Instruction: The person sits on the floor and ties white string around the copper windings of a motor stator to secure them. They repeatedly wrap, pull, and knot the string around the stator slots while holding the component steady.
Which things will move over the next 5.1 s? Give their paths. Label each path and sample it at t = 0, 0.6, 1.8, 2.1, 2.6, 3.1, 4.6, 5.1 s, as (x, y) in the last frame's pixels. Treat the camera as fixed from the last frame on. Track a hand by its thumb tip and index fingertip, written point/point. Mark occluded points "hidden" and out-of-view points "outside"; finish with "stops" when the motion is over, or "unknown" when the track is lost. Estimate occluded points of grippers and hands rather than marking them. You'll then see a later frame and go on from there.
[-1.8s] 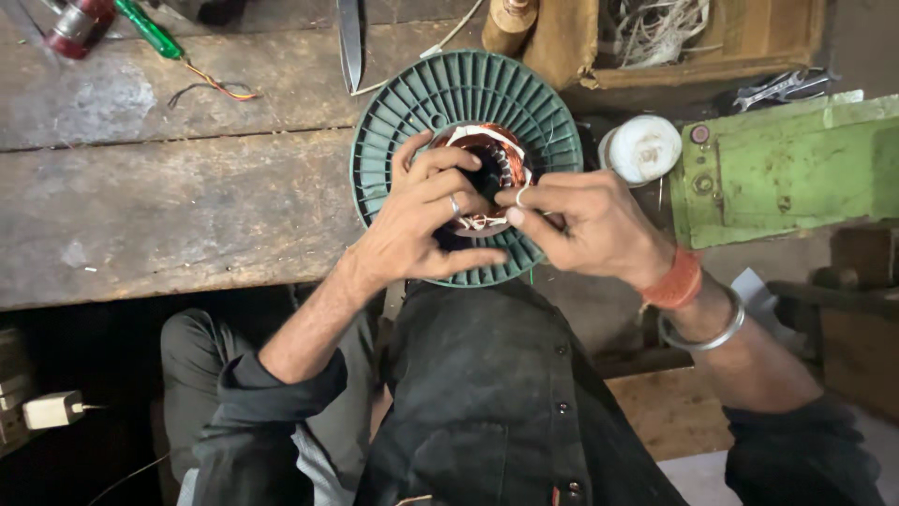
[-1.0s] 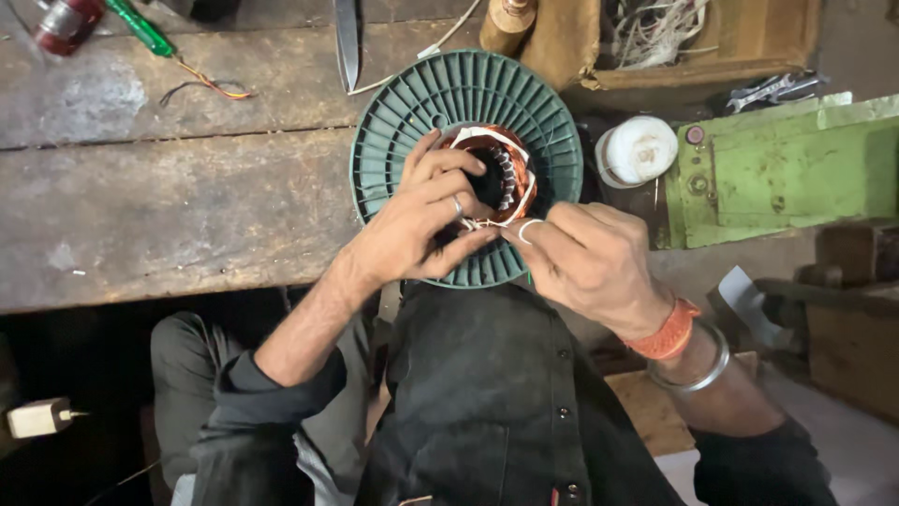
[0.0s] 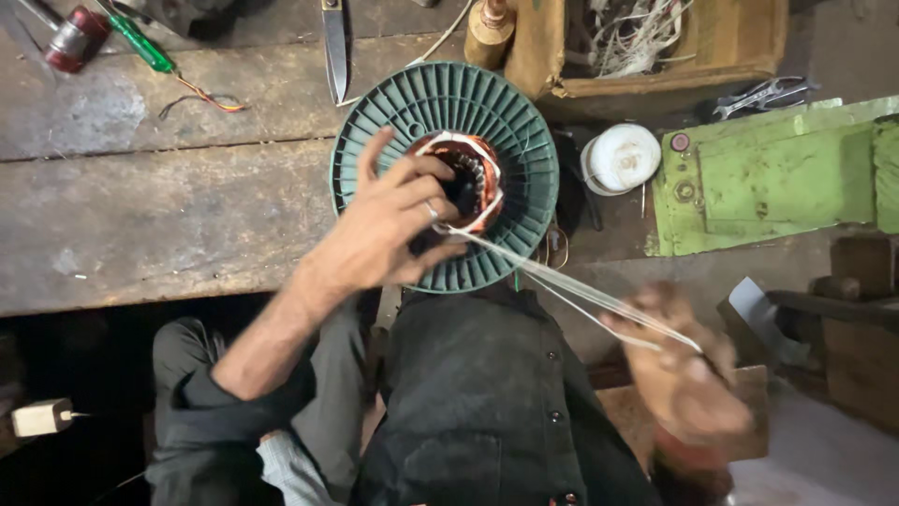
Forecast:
white lacing string: (576, 288) (584, 368) (529, 335) (518, 331) (471, 315) (425, 285) (444, 285) (512, 270)
thin copper wire needle: hidden hidden hidden (476, 283) (508, 342) (521, 340) (488, 269) hidden
left hand: (459, 255)/(453, 221) (498, 382)/(474, 359) (519, 291)/(535, 306) (472, 271)/(475, 287) (513, 353)/(497, 366) (524, 355)/(517, 327) (467, 320)/(458, 303) (440, 302)/(429, 312)
right hand: (680, 365)/(659, 348) (794, 357)/(788, 363) (529, 374)/(539, 365) (604, 365)/(590, 347) (650, 276)/(636, 282) (541, 327)/(553, 295) (505, 278)/(502, 269) (768, 355)/(752, 351)

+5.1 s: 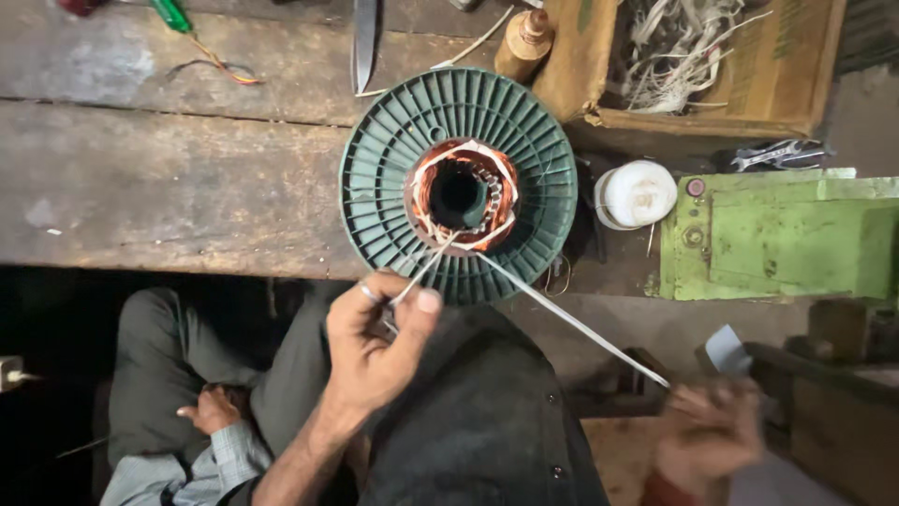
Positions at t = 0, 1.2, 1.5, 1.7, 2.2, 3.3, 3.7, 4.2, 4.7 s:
white lacing string: (513, 281) (515, 310) (520, 305) (517, 301) (475, 280) (546, 320) (506, 267) (503, 249) (514, 274)
thin copper wire needle: hidden (585, 444) (576, 411) (571, 391) (560, 347) hidden hidden hidden hidden
left hand: (442, 307)/(428, 315) (559, 426)/(580, 434) (535, 429)/(573, 337) (480, 346)/(509, 286) (453, 300)/(524, 282) (466, 263)/(466, 218) (490, 272)/(479, 234) (483, 264)/(486, 234) (483, 269)/(487, 244)
right hand: (749, 397)/(734, 391) (589, 405)/(578, 398) (613, 379)/(606, 377) (613, 399)/(617, 403) (530, 322)/(521, 341) (647, 392)/(659, 399) (519, 281)/(527, 263) (519, 247)/(515, 255) (491, 261)/(528, 296)

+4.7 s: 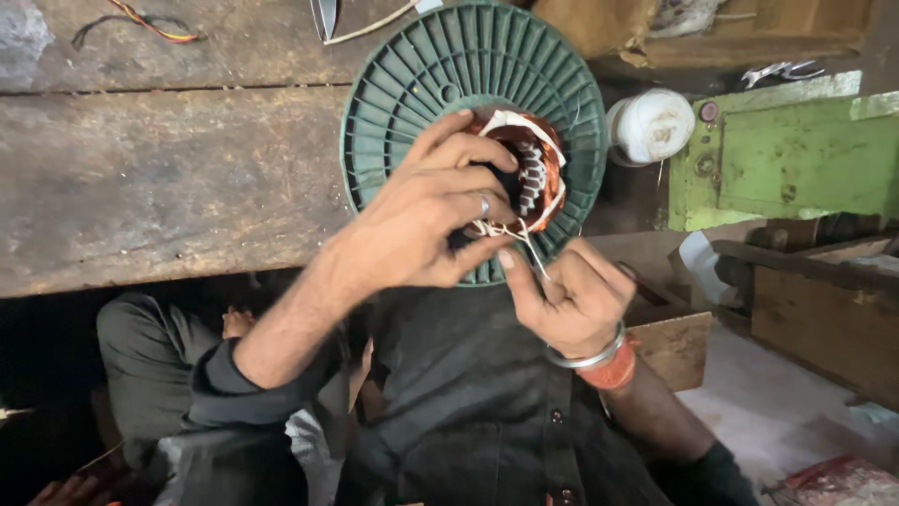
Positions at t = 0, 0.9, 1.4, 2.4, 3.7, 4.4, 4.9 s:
white lacing string: (534, 253) (552, 280) (528, 196) (622, 290) (594, 345) (564, 300) (466, 331)
thin copper wire needle: hidden hidden hidden hidden hidden (620, 348) (613, 311)
left hand: (500, 253)/(503, 224) (508, 253)/(498, 227) (504, 255)/(489, 229) (491, 272)/(503, 219) (620, 328)/(619, 319) (630, 373)/(598, 375) (537, 363)/(529, 363)
right hand: (506, 241)/(552, 276) (629, 341)/(624, 338) (521, 208)/(533, 209) (763, 363)/(767, 359) (596, 341)/(602, 338) (629, 365)/(633, 354) (720, 305)/(715, 301)

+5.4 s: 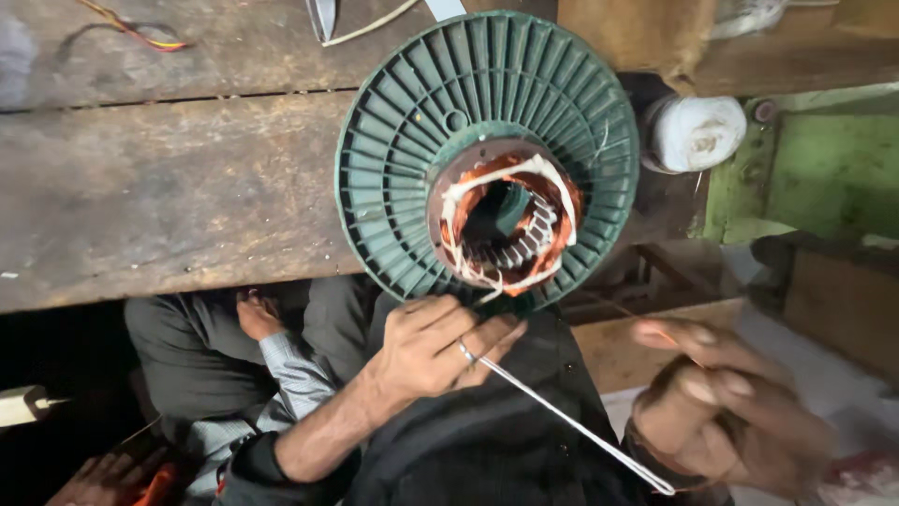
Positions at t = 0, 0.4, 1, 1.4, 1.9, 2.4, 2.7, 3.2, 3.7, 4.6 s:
white lacing string: (541, 401) (525, 386) (458, 334) (520, 290) (550, 316) (539, 373) (548, 363) (552, 344) (583, 297) (611, 278)
thin copper wire needle: (649, 326) (604, 309) (573, 278) (579, 308) (585, 340) (590, 368) (620, 418) (635, 418) hidden hidden
left hand: (522, 325)/(511, 326) (492, 326)/(506, 306) (517, 356)/(509, 342) (526, 391)/(516, 388) (594, 433)/(605, 410) (586, 439)/(599, 430) (605, 451)/(619, 446) (593, 463)/(606, 464) (592, 460)/(608, 448) (455, 340)/(504, 302)
right hand: (687, 385)/(709, 355) (639, 363)/(661, 323) (582, 287)/(597, 283) (727, 355)/(711, 353) (661, 365)/(658, 358) (648, 363)/(606, 361) (641, 376)/(604, 382) (643, 393)/(604, 387) (677, 333)/(666, 336) (761, 378)/(763, 385)

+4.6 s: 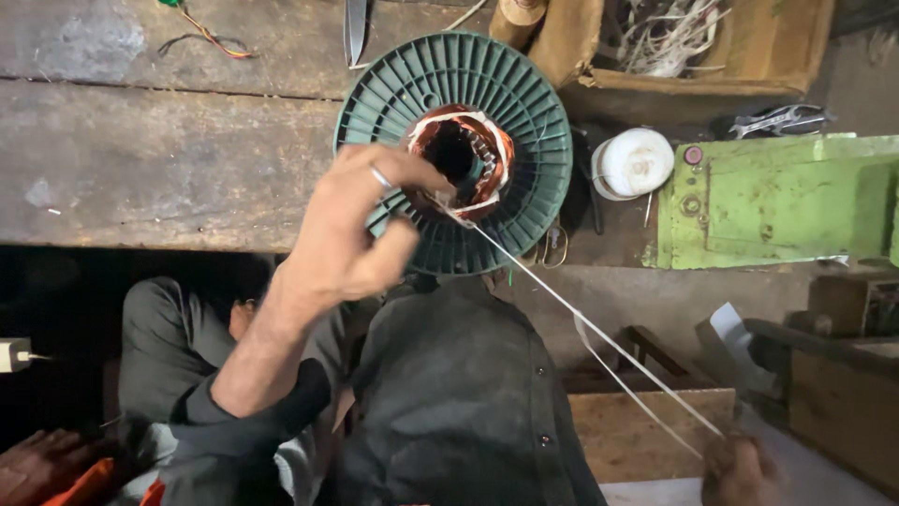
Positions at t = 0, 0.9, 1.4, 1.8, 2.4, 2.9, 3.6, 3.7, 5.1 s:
white lacing string: (583, 319) (490, 225) (521, 229) (531, 245) (508, 220) (541, 230) (522, 200) (537, 241) (613, 350)
left hand: (398, 226)/(436, 185) (466, 232)/(468, 204) (460, 230)/(456, 200) (472, 245)/(463, 204) (475, 240)/(463, 219) (471, 243)/(466, 212) (470, 247)/(462, 222) (468, 247)/(461, 223) (478, 298)/(503, 230)
right hand: (729, 427)/(731, 436) (488, 234)/(518, 273) (576, 194)/(589, 236) (581, 254)/(598, 288) (494, 211)/(498, 208) (521, 232)/(526, 232) (492, 203)/(510, 206) (502, 223)/(518, 229) (747, 464)/(742, 454)

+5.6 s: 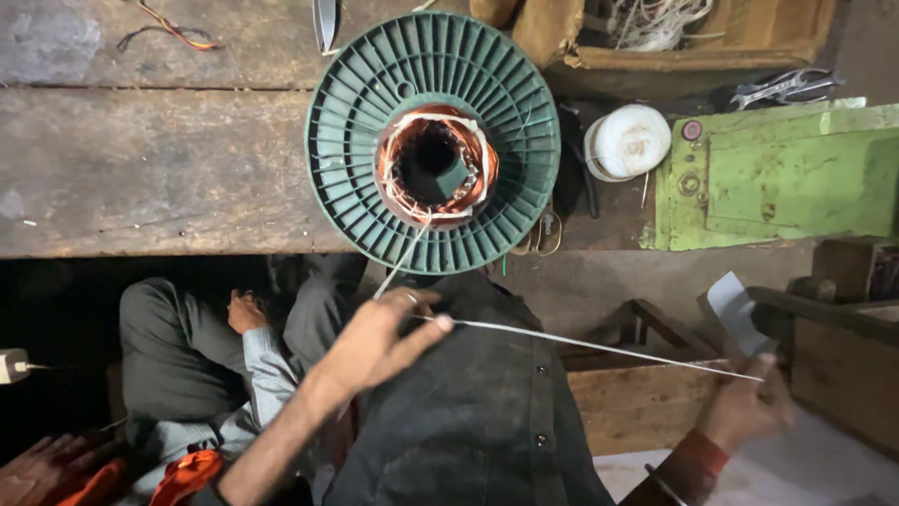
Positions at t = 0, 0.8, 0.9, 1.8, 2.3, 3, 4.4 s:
white lacing string: (548, 336) (625, 384) (594, 379) (549, 331) (562, 310) (419, 295) (446, 301)
thin copper wire needle: hidden hidden hidden (578, 262) (561, 300) (535, 361) (604, 356)
left hand: (444, 328)/(432, 304) (562, 341)/(566, 326) (593, 332)/(596, 325) (569, 280)/(578, 311) (510, 268)/(498, 313) (526, 372)/(504, 388) (434, 281)/(447, 254)
right hand: (763, 358)/(752, 357) (664, 344)/(653, 337) (616, 346)/(610, 337) (602, 311)/(559, 312) (599, 306)/(593, 311) (646, 338)/(626, 340) (707, 352)/(672, 357)

